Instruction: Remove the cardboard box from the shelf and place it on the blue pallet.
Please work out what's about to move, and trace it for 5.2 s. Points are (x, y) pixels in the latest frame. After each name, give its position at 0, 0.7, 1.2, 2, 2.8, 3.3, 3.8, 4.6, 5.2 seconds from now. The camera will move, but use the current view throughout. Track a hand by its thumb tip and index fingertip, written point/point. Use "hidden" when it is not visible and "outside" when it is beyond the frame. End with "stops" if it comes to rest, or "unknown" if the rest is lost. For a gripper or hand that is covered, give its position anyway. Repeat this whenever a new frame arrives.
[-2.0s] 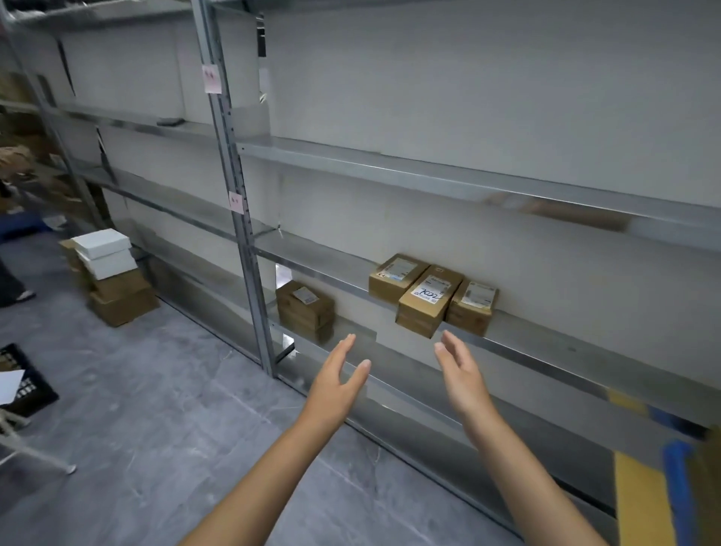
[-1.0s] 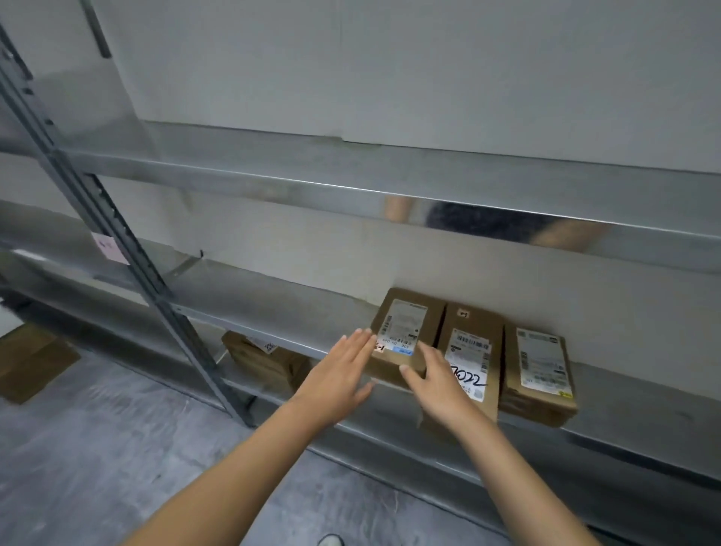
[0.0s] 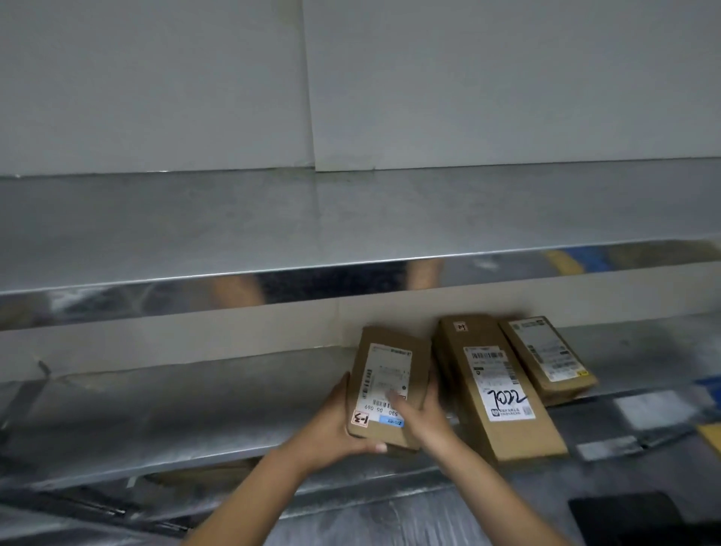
cardboard box with blue-marked white label: (388, 385) (591, 474) outside outside outside outside outside outside outside
left hand: (390, 447)/(375, 371) outside/(557, 456) outside outside outside outside outside outside outside
right hand: (384, 396)/(407, 371) (604, 506)/(650, 452) outside outside outside outside outside outside outside

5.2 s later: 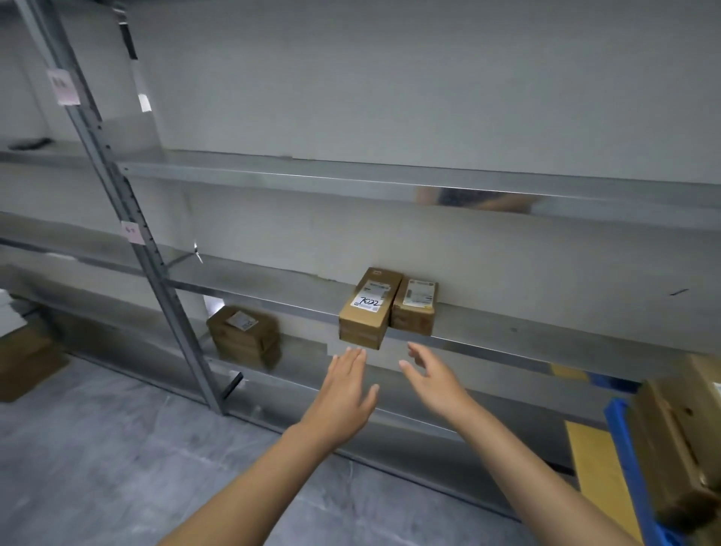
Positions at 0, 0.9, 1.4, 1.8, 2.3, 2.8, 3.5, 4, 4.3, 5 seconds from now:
long cardboard box marked 7022: (371, 304) (371, 304) (370, 300) (355, 287) (378, 297) (598, 464) hidden outside outside outside
left hand: (378, 380)/(365, 342) (345, 304)/(338, 295) (354, 300)/(358, 296) (341, 293)/(343, 283) (361, 309)/(365, 292) (557, 474)/(572, 442) outside outside outside outside
right hand: (399, 361)/(405, 341) (378, 313)/(384, 313) (367, 303)/(377, 303) (355, 295)/(368, 287) (380, 311)/(393, 297) (605, 509)/(644, 488) unknown

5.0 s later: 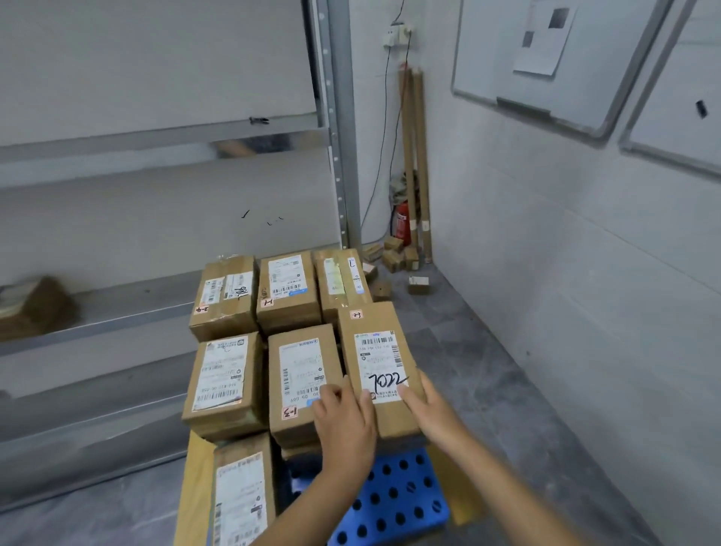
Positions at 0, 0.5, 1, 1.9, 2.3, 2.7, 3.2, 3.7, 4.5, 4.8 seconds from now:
small cardboard box with yellow-marked white label: (32, 307) (32, 307) (32, 307) (32, 307) (32, 307) (32, 307) (28, 306) (17, 309) outside outside
left hand: (360, 387)/(350, 375) (344, 379)/(339, 369) (3, 425)/(0, 399) outside outside outside outside/(1, 290) outside outside outside
right hand: (398, 384)/(399, 369) (390, 336)/(394, 318) (80, 374)/(102, 346) outside outside (20, 295)/(41, 290) (22, 290)/(27, 285) (8, 294)/(27, 288) outside outside

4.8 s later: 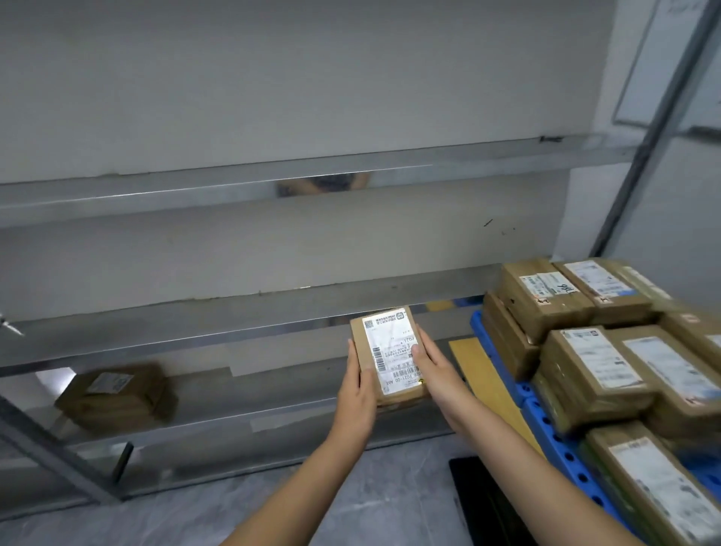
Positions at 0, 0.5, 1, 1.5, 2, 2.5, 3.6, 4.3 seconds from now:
small cardboard box with yellow-marked white label: (391, 357) (524, 456) (657, 476) (669, 473) (655, 471) stops
left hand: (369, 359)/(355, 334) (494, 458)/(479, 416) (646, 478)/(610, 430) (685, 473)/(641, 439) (671, 461)/(632, 437) (585, 392)/(557, 388) (582, 378)/(582, 382) (533, 310)/(542, 320)
right hand: (411, 346)/(411, 324) (559, 454)/(558, 423) outside/(717, 467) outside/(717, 454) outside outside (714, 354)/outside (648, 299)/(651, 315)

